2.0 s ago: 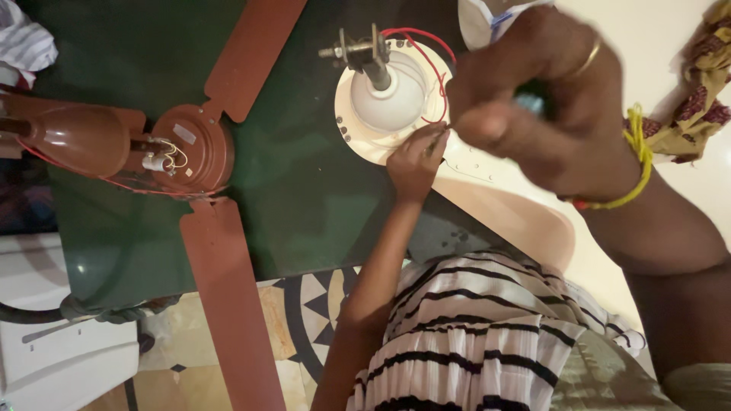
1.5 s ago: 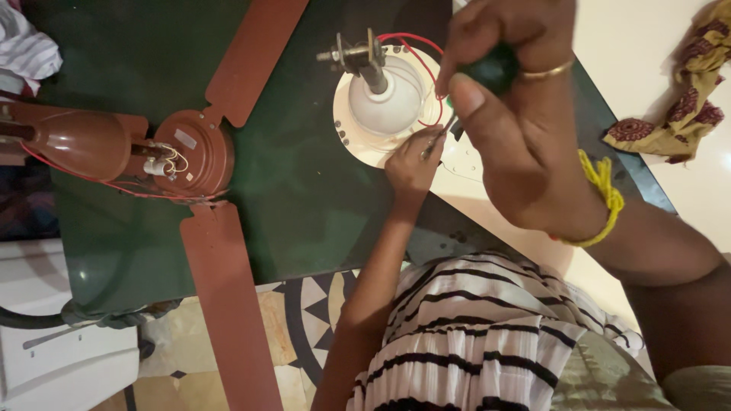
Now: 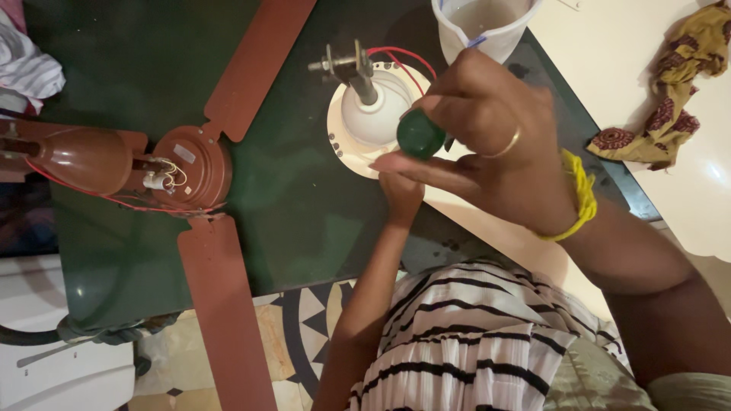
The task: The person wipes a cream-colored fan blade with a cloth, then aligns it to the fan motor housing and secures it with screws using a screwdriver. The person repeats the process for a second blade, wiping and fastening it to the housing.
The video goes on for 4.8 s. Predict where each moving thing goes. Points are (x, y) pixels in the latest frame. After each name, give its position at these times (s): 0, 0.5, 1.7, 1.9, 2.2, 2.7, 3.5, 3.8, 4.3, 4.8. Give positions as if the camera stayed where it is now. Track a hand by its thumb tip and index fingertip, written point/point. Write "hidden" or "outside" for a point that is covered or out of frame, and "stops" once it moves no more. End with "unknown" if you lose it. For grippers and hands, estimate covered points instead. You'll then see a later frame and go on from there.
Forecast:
green-handled screwdriver: (421, 134) (435, 64) (535, 61) (520, 68) (497, 111) (523, 110) (473, 80) (452, 87) (435, 97) (478, 67)
left hand: (422, 159)/(418, 154) (427, 143)/(428, 138) (429, 147)/(428, 135) (433, 148)/(431, 138) (433, 145)/(430, 139) (434, 143)/(431, 134) (435, 145)/(429, 137) (434, 144)/(428, 138) (429, 142)/(426, 136) (426, 141)/(425, 135)
right hand: (393, 173)/(430, 108) (395, 86)/(410, 42) (498, 23)/outside (488, 57)/(533, 24) (458, 130)/(479, 93) (490, 124)/(513, 83) (435, 81)/(458, 55) (450, 115)/(452, 63) (430, 116)/(414, 74) (449, 89)/(475, 38)

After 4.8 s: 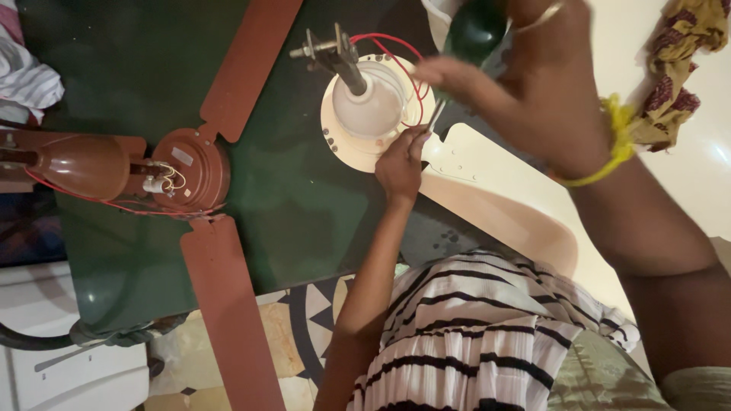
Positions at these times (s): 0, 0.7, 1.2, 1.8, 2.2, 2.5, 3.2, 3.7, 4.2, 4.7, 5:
green-handled screwdriver: (463, 57) (432, 97) (445, 68) (441, 66) (450, 66) (453, 86) (434, 133) (462, 169) (436, 147) (440, 105) (509, 64)
left hand: (424, 134)/(424, 128) (426, 135)/(423, 129) (430, 137)/(425, 130) (425, 138)/(425, 130) (425, 140)/(427, 133) (425, 140)/(428, 136) (425, 149)/(421, 143) (431, 155)/(420, 144) (415, 150)/(419, 142) (418, 153)/(422, 141) (425, 143)/(429, 130)
right hand: (434, 82)/(458, 26) (413, 131)/(419, 55) (406, 99)/(433, 18) (417, 120)/(432, 39) (423, 91)/(430, 37) (405, 144)/(429, 105) (396, 186)/(417, 158) (404, 193)/(421, 173) (394, 202)/(417, 176) (401, 162)/(403, 143) (447, 96)/(464, 93)

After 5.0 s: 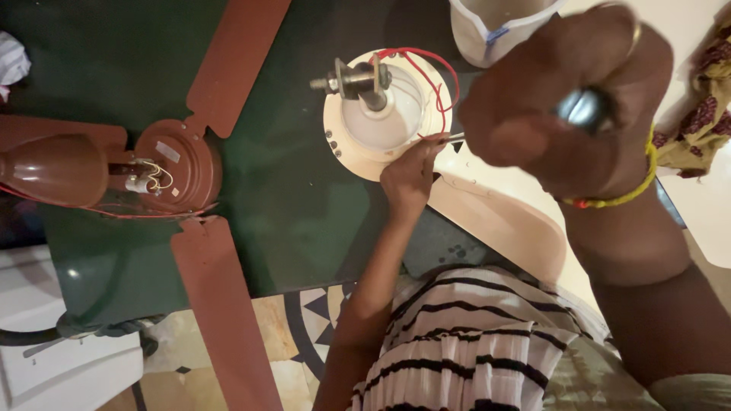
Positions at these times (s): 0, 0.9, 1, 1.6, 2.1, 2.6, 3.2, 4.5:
green-handled screwdriver: (577, 110) (430, 184) (431, 195) (519, 162) (478, 173) (451, 168) (491, 163) (542, 129)
cream ceiling fan with one blade: (385, 116) (350, 115) (352, 114) (383, 117) (385, 118) (384, 118) stops
right hand: (496, 137)/(516, 134) (366, 234)/(413, 213) (375, 242)/(415, 220) (730, 189)/(640, 189) (639, 193)/(571, 169) (494, 120)/(506, 144) (679, 153)/(586, 189) (595, 70)/(536, 126)

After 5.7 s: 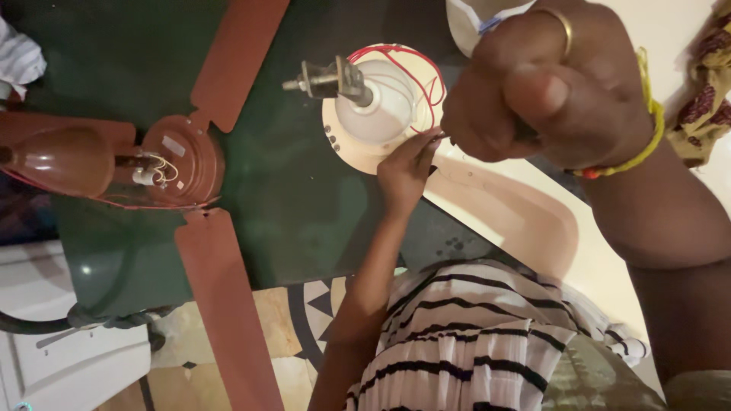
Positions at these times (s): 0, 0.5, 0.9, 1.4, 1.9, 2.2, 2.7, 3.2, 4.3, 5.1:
green-handled screwdriver: (520, 128) (535, 50) (521, 118) (535, 112) (566, 101) (597, 131) (543, 139) (631, 102) stops
cream ceiling fan with one blade: (382, 111) (384, 107) (385, 107) (382, 109) (382, 106) (381, 113) (378, 100) (386, 91) (367, 99) (376, 157)
left hand: (437, 138)/(434, 126) (439, 140)/(437, 125) (438, 140)/(437, 128) (437, 141)/(435, 131) (437, 140)/(436, 129) (436, 149)/(431, 133) (421, 172)/(422, 164) (401, 161)/(376, 151) (333, 89)/(293, 59) (335, 198)/(314, 180)
right hand: (560, 80)/(531, 130) outside/(509, 43) (550, 67)/(526, 135) (562, 60)/(516, 109) (656, 40)/(559, 83) outside/(712, 116) (541, 211)/(518, 206) (581, 188)/(567, 166) (622, 138)/(618, 120) outside

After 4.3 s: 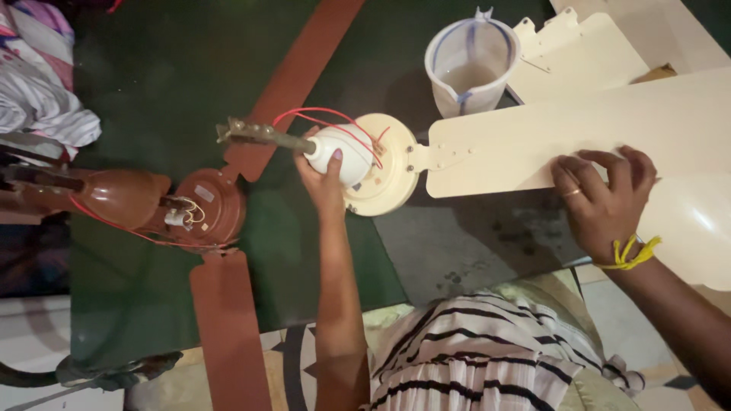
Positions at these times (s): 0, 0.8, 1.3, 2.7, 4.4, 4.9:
cream ceiling fan with one blade: (368, 163) (374, 207) (367, 207) (385, 196) (405, 183) (405, 183)
white plastic jug with blue streaks: (471, 65) (471, 65) (465, 53) stops
left hand: (341, 155)/(310, 134) (342, 237)/(324, 224) (338, 202)/(317, 190) (357, 177)/(356, 162) (429, 247)/(416, 242) (505, 233)/(496, 217)
right hand: (564, 183)/(557, 170) (455, 4)/(448, 3) (413, 70)/(405, 60) (457, 125)/(458, 97) unknown

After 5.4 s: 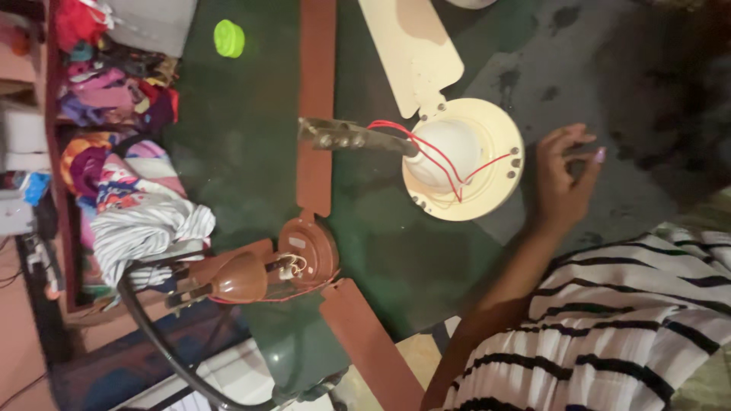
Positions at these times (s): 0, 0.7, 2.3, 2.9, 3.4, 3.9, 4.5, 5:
stack of cream fan blades: hidden hidden (662, 5) outside outside outside stops
left hand: (599, 155)/(579, 134) (552, 153)/(540, 140) (592, 135)/(577, 107) (606, 114)/(594, 84) (597, 115)/(586, 91) (599, 109)/(587, 86) (590, 70)/(566, 58) (601, 74)/(566, 64)
right hand: (655, 88)/(670, 49) (668, 106)/(677, 65) (588, 3)/outside (603, 5)/outside outside outside outside outside

